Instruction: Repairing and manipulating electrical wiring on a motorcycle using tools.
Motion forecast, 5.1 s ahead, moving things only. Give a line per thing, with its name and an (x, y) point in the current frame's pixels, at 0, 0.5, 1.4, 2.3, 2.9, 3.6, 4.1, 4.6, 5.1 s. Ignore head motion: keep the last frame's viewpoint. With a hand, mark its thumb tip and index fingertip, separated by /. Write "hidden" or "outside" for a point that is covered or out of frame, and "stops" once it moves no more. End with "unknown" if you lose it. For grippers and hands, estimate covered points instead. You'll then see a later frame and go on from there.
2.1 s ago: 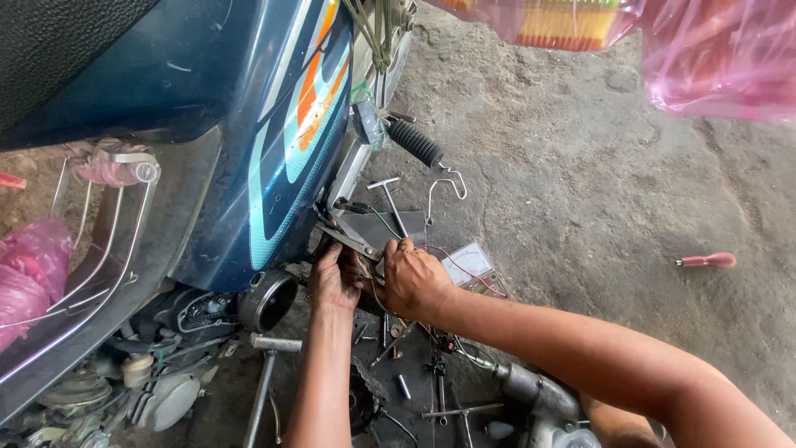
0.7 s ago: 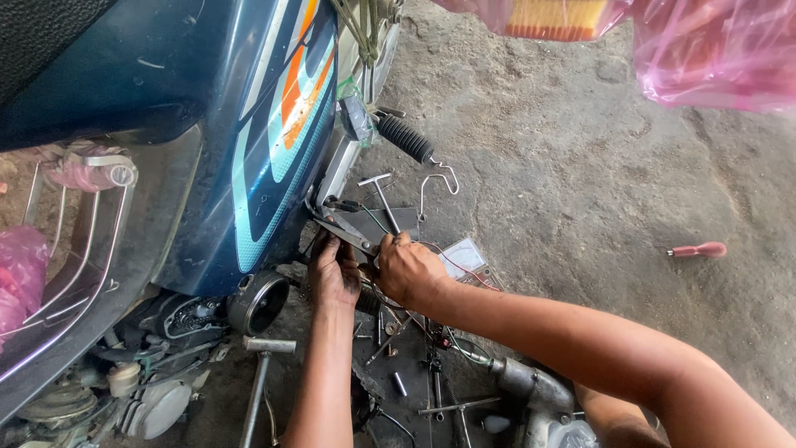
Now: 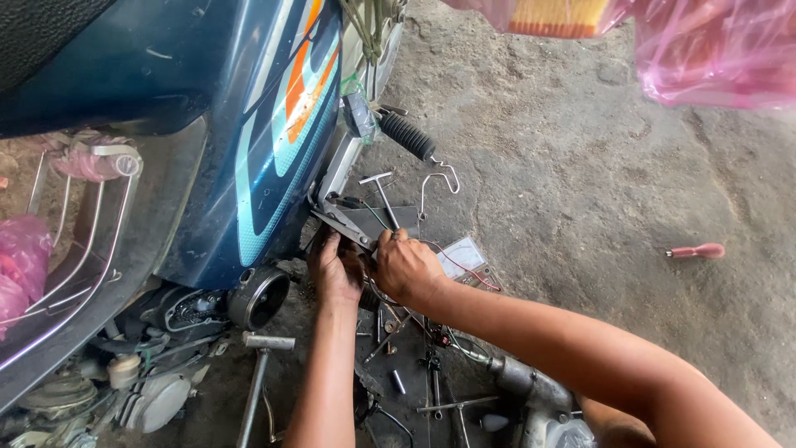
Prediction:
large metal scissors: (366, 241) (366, 244) (363, 238) (423, 225) (363, 243) stops
right hand: (371, 263)/(395, 245) (372, 266)/(394, 234) (370, 263)/(390, 240) (417, 246)/(440, 240) (359, 266)/(394, 244) (360, 268)/(388, 242) (360, 265)/(387, 234) (371, 260)/(390, 242) (364, 265)/(387, 235)

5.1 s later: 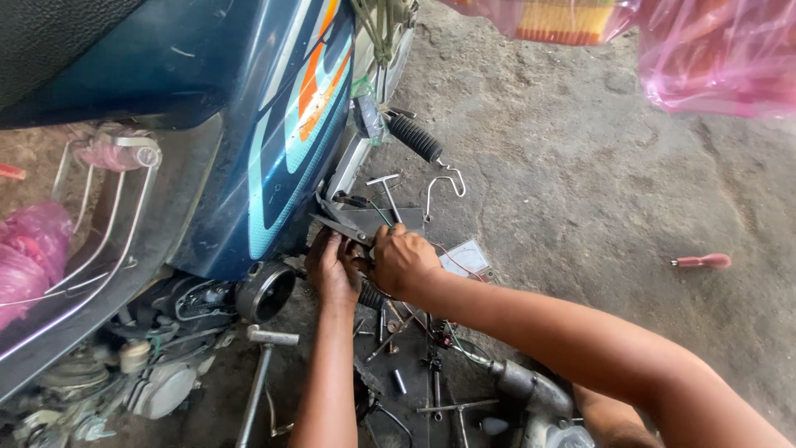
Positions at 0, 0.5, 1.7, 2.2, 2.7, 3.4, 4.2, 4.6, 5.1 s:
large metal scissors: (364, 238) (436, 277) (524, 262) stops
black wire bundle with connector: (327, 221) (328, 220) (342, 229) (343, 228) (345, 222) (340, 225) stops
left hand: (336, 230)/(336, 218) (339, 229)/(335, 222) (349, 235)/(352, 239) (353, 237)/(350, 238) (356, 237)/(353, 232) (346, 230)/(344, 227) (344, 239)/(333, 227) stops
right hand: (369, 261)/(392, 232) (430, 251)/(429, 247) (360, 243)/(353, 232) (366, 245)/(358, 237) (360, 241)/(361, 230) (360, 239)/(362, 239) (355, 233)/(350, 229) stops

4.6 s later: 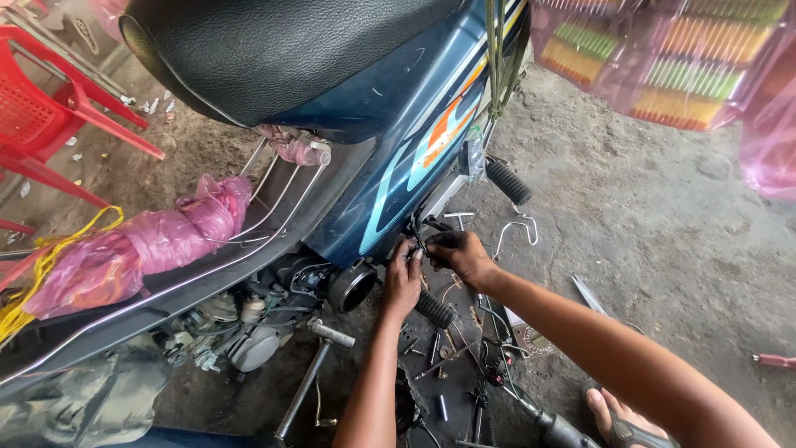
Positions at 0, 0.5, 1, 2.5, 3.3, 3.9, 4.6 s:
left hand: (419, 250)/(418, 246) (422, 253)/(414, 244) (424, 253)/(417, 247) (407, 246)/(415, 257) (413, 230)/(414, 247) (414, 230)/(422, 232) (415, 240)/(416, 235)
right hand: (431, 248)/(427, 245) (430, 250)/(427, 248) (431, 247)/(426, 243) (416, 233)/(417, 242) (432, 220)/(428, 234) (440, 219)/(432, 229) (529, 247)/(526, 243)

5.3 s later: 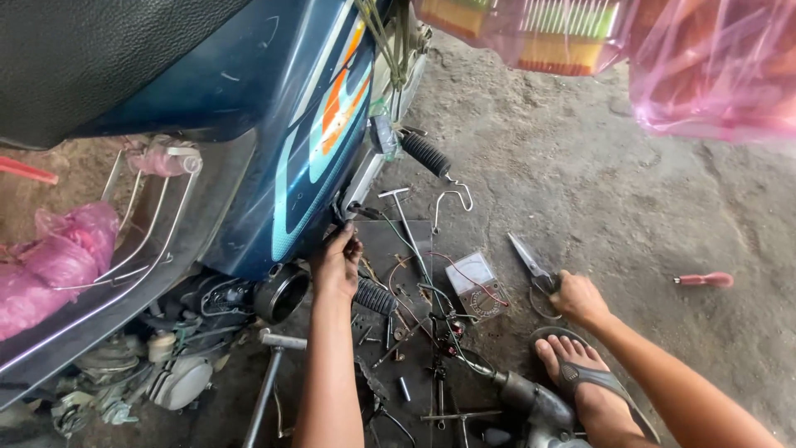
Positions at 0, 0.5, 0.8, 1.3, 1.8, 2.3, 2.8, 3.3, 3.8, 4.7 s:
large metal scissors: (540, 275) (543, 272) (429, 274) (376, 244) stops
left hand: (348, 226)/(349, 227) (349, 229)/(351, 225) (352, 231)/(352, 226) (350, 237)/(347, 232) (351, 236)/(349, 231) (351, 241)/(347, 234) (352, 241)/(347, 231) (353, 242)/(345, 232) (353, 237)/(348, 228) (352, 235)/(348, 226)
right hand: (558, 295)/(565, 284) (536, 287)/(549, 290) (431, 276)/(436, 270) (370, 266)/(399, 251) (369, 265)/(396, 250) (377, 272)/(398, 245) (376, 274)/(399, 254) (389, 270)/(396, 240) (389, 264)/(397, 249) (387, 260)/(394, 251)

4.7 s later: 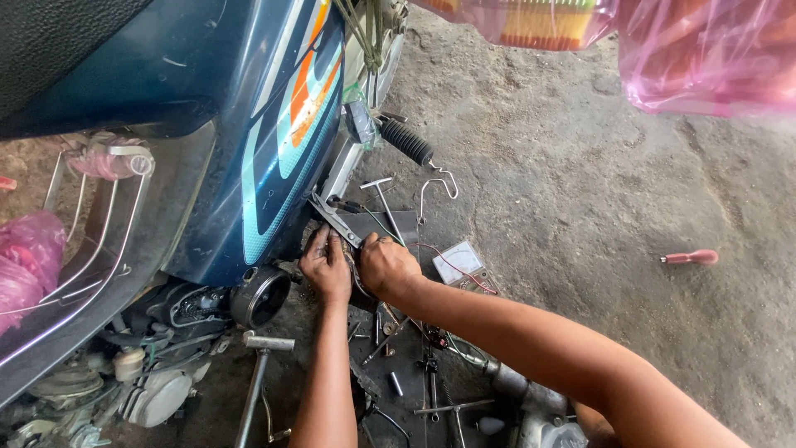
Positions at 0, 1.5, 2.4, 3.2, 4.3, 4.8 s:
large metal scissors: (354, 240) (490, 229) (494, 258) (494, 258) (517, 263) (518, 256)
left hand: (333, 232)/(328, 223) (334, 232)/(335, 220) (338, 238)/(330, 230) (311, 230)/(322, 235) stops
right hand: (371, 258)/(378, 248) (488, 242)/(511, 248) (345, 232)/(345, 225) (332, 197)/(319, 217) (525, 287)/(536, 272) (516, 258)/(527, 261)

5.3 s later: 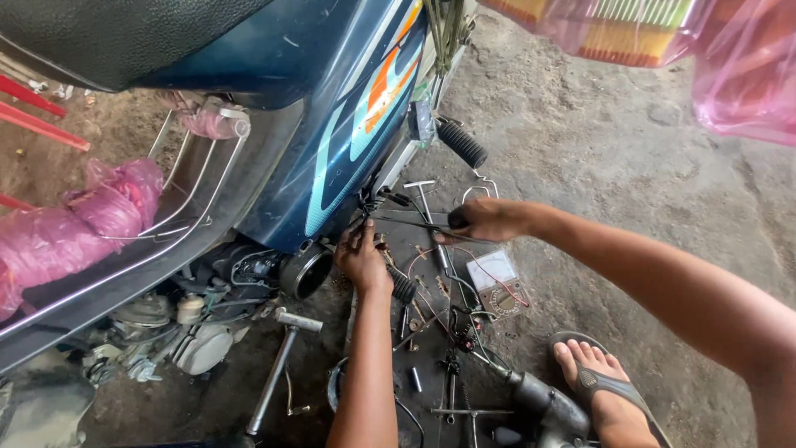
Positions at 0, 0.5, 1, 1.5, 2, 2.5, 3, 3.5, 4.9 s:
large metal scissors: (433, 227) (402, 210) (407, 210) (426, 223) (576, 248) (560, 238) (576, 267) stops
black rag: hidden hidden hidden hidden outside outside outside (362, 430) outside
left hand: (369, 221)/(366, 222) (371, 223)/(367, 222) (372, 227)/(367, 223) (369, 235)/(368, 232) (385, 317)/(386, 286) outside/(315, 445) outside outside/(360, 433) outside
right hand: (440, 244)/(467, 235) (403, 225)/(426, 214) (411, 224)/(433, 211) (444, 234)/(452, 221) (567, 265)/(583, 260) (572, 409)/(583, 395) outside/(361, 417) (358, 405)/(361, 371) outside

